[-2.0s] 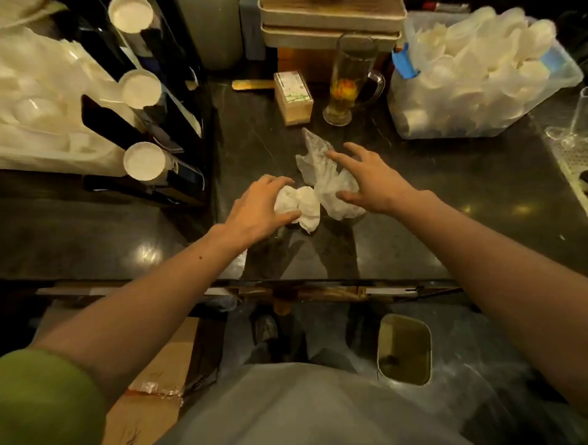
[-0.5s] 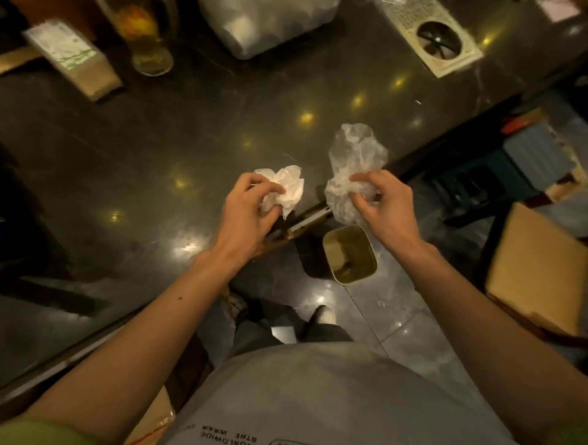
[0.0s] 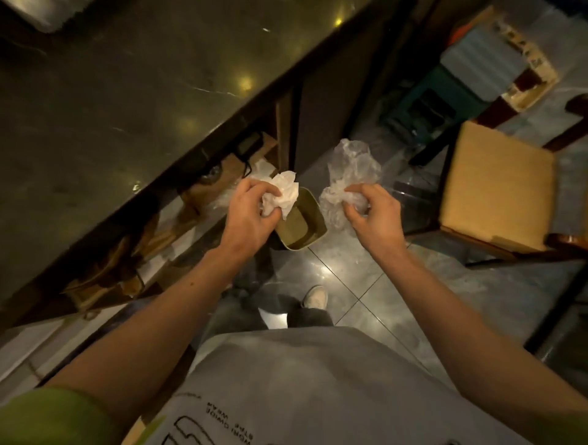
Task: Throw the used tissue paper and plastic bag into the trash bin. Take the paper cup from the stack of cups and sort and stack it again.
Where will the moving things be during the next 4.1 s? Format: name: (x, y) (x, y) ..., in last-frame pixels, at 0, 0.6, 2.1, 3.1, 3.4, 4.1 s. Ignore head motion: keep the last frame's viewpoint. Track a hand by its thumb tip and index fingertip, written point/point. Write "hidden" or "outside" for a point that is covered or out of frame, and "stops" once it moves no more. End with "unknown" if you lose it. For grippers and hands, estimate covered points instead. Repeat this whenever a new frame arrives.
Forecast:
crumpled white tissue: (282, 193) (286, 196) (295, 208) hidden hidden hidden
clear plastic bag: (349, 179) (325, 203) (302, 216) (315, 220) (315, 220) hidden
left hand: (278, 210)/(278, 195) (282, 208)/(281, 199) (290, 223)/(289, 218) (372, 178)/(371, 175) (482, 187)/(482, 177) outside
right hand: (345, 201)/(347, 190) (322, 212)/(326, 208) (303, 225)/(309, 218) (396, 186)/(407, 175) (519, 206)/(539, 194) outside

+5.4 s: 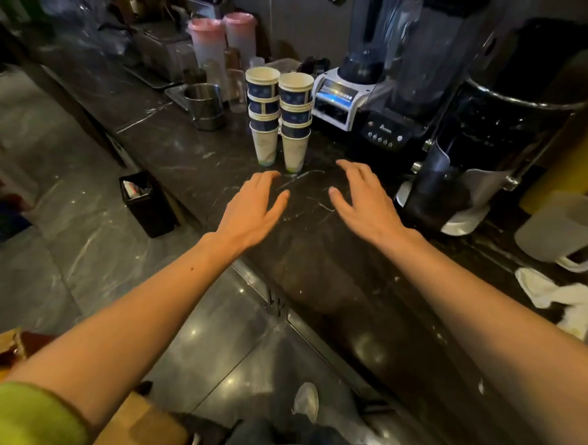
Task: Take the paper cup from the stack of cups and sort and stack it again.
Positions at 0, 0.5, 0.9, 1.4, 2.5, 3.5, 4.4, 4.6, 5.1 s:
white paper cup with dark print: (296, 81) (296, 81) (296, 81) (296, 79) (289, 59) (333, 143) (291, 95) stops
blue paper cup: (295, 95) (295, 95) (295, 95) (295, 95) (295, 95) (295, 87) (304, 96) (305, 99) (277, 30)
blue paper cup: (296, 117) (296, 117) (296, 117) (296, 117) hidden (297, 120) (310, 147) (310, 156) (301, 149)
white paper cup: (294, 154) (294, 154) (294, 154) (294, 154) (294, 154) (297, 154) (304, 182) (304, 191) (301, 184)
left hand: (288, 193)/(278, 176) (289, 108)/(278, 97) (292, 101)/(280, 85) (299, 103)/(283, 88) (302, 105)/(294, 85) (306, 117)/(293, 92) (310, 153)/(310, 123) (309, 163)/(312, 128) (308, 145)/(307, 116)
right hand: (331, 187)/(340, 159) (315, 106)/(331, 90) (296, 83)/(319, 73) (295, 90)/(313, 81) (298, 79)/(318, 67) (344, 168)/(380, 166) (316, 129)/(352, 110) (306, 115)/(338, 96) (329, 82)/(362, 69)

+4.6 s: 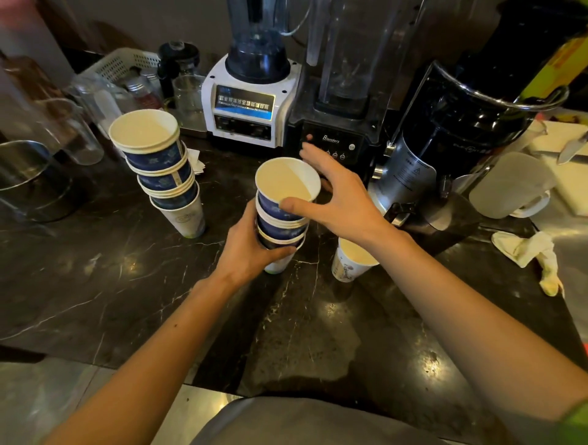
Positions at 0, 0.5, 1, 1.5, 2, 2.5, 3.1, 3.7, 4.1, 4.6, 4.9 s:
blue paper cup: (286, 193) (291, 169) (324, 202) (302, 221) stops
white paper cup: hidden (272, 215) (259, 198) (260, 201) (259, 191) (365, 157) (360, 235) (357, 243) (355, 251) (355, 251) hidden
white paper cup: hidden hidden hidden hidden hidden (261, 204) (260, 205) (255, 205) (285, 178) (383, 209) (354, 238)
blue paper cup: (280, 230) (270, 232) (256, 229) (259, 232) (262, 229) (259, 231) (257, 231) (256, 231) (265, 229) (268, 214) (268, 216)
white paper cup: (278, 262) (275, 261) (266, 259) (264, 261) (264, 261) (266, 261) (264, 261) (262, 263) (269, 262) stops
left hand: (295, 249)/(268, 193) (289, 232)/(259, 183) (276, 229)/(244, 182) (276, 236)/(248, 192) (276, 233)/(251, 191) (276, 234)/(250, 193) (274, 236)/(248, 193) (274, 238)/(251, 197) (282, 240)/(262, 198) (279, 239)/(256, 197) (281, 248)/(256, 201)
right hand: (281, 203)/(301, 147) (315, 154)/(342, 110) (322, 195)/(345, 163) (312, 199)/(324, 166) (290, 198)/(282, 201) (414, 160)/(409, 154) (374, 253)/(367, 250) (279, 222)/(275, 226) (331, 175)/(325, 175) (415, 213)/(409, 210) (354, 252)/(350, 241)

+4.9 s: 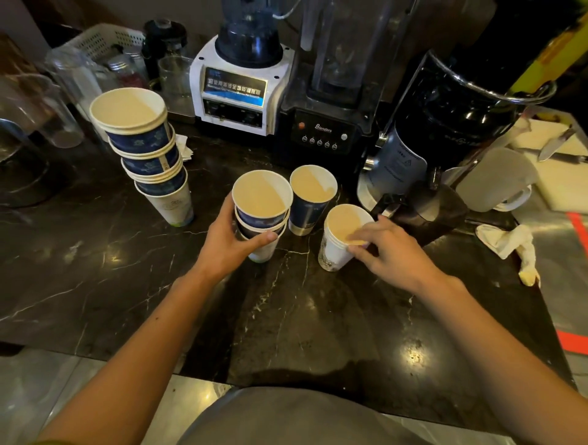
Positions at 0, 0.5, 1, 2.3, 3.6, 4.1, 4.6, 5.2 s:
blue paper cup: (262, 203) (265, 195) (340, 137) (316, 184) (316, 184) (316, 184) hidden hidden
white paper cup: hidden hidden (262, 208) (262, 210) hidden (353, 229) stops
blue paper cup: (267, 233) (261, 233) (256, 233) hidden (273, 221) (323, 115) (316, 182) hidden
white paper cup: (262, 252) (261, 252) (260, 251) (260, 255) (269, 255) (266, 230) (265, 231) (318, 205)
left hand: (274, 236)/(248, 188) (273, 237)/(252, 193) (273, 234)/(249, 192) (273, 241)/(253, 197) (281, 250)/(257, 203) (278, 249)/(256, 205) (277, 249)/(254, 205) (325, 223)/(305, 163)
right hand: (347, 241)/(343, 231) (288, 197)/(283, 200) (383, 123)/(377, 121) (283, 231)/(280, 233) (306, 242)/(299, 218) (364, 116)/(355, 110) (323, 202)/(314, 196) (324, 226)/(336, 170)

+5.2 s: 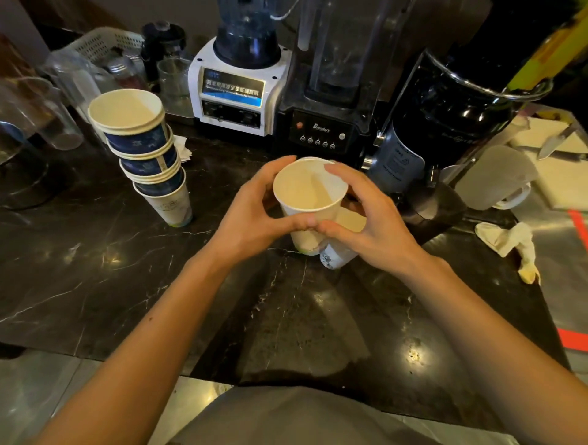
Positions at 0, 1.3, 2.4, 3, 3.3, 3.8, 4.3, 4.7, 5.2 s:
white paper cup: (310, 202) (345, 224) (347, 216) (347, 216) (347, 216) (347, 216) hidden hidden hidden
white paper cup: (126, 110) (126, 111) (250, 170) (251, 165) (313, 108) (372, 196) (359, 210) (347, 220) (347, 220)
blue paper cup: (137, 141) (137, 140) (247, 205) (245, 207) (247, 189) (248, 190) (249, 190) (298, 117) (310, 170)
blue paper cup: (148, 164) (148, 165) (250, 225) hidden hidden hidden hidden (246, 228) (239, 228)
blue paper cup: (160, 185) (162, 184) (244, 242) hidden hidden hidden hidden hidden hidden
white paper cup: (173, 209) (176, 214) (253, 262) stops
left hand: (318, 220)/(299, 161) (187, 182)/(119, 142) (270, 248)/(237, 191) (269, 215)/(239, 166) (266, 216)/(235, 168) (264, 218)/(235, 172) (261, 224)/(235, 176) (262, 224)/(236, 174) (263, 229)/(238, 177)
right hand: (318, 223)/(329, 168) (337, 253)/(364, 208) (269, 198)/(260, 189) (277, 177)/(270, 176) (371, 106)/(360, 98) (385, 215)/(381, 211) (284, 207)/(271, 175) (365, 98)/(355, 89) (325, 188)/(318, 182)

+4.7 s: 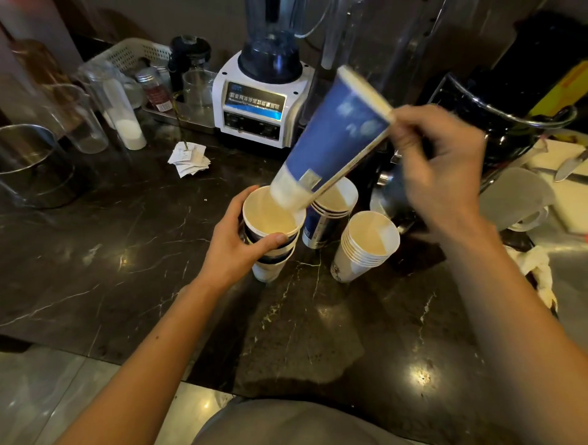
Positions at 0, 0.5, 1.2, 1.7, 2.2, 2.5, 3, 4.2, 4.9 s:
blue paper cup: (333, 139) (333, 186) (333, 188) (333, 190) (333, 190) (333, 190) (333, 190) hidden hidden
white paper cup: (272, 214) (275, 212) (289, 193) (403, 197) (387, 219) (377, 233) (377, 233) (377, 233) hidden
blue paper cup: (268, 240) (261, 240) (266, 242) (274, 219) (277, 221) (277, 211) (356, 166) (335, 188) (335, 188)
white paper cup: hidden hidden hidden hidden hidden hidden (274, 228) (415, 177) (378, 229)
blue paper cup: hidden hidden hidden hidden hidden hidden (261, 254) (271, 234) (270, 234)
left hand: (284, 237)/(260, 187) (284, 242)/(262, 190) (284, 246)/(265, 199) (281, 245)/(261, 199) (284, 258)/(263, 207) (283, 258)/(263, 209) (283, 258)/(263, 208) (279, 258)/(258, 209) (279, 263)/(259, 211)
right hand: (396, 123)/(387, 113) (345, 204)/(338, 198) (328, 189)/(315, 187) (445, 201)/(433, 193) (325, 236)/(320, 204) (303, 217)/(297, 213) (373, 172)/(367, 163) (468, 178)/(457, 170) (290, 258)/(281, 249)

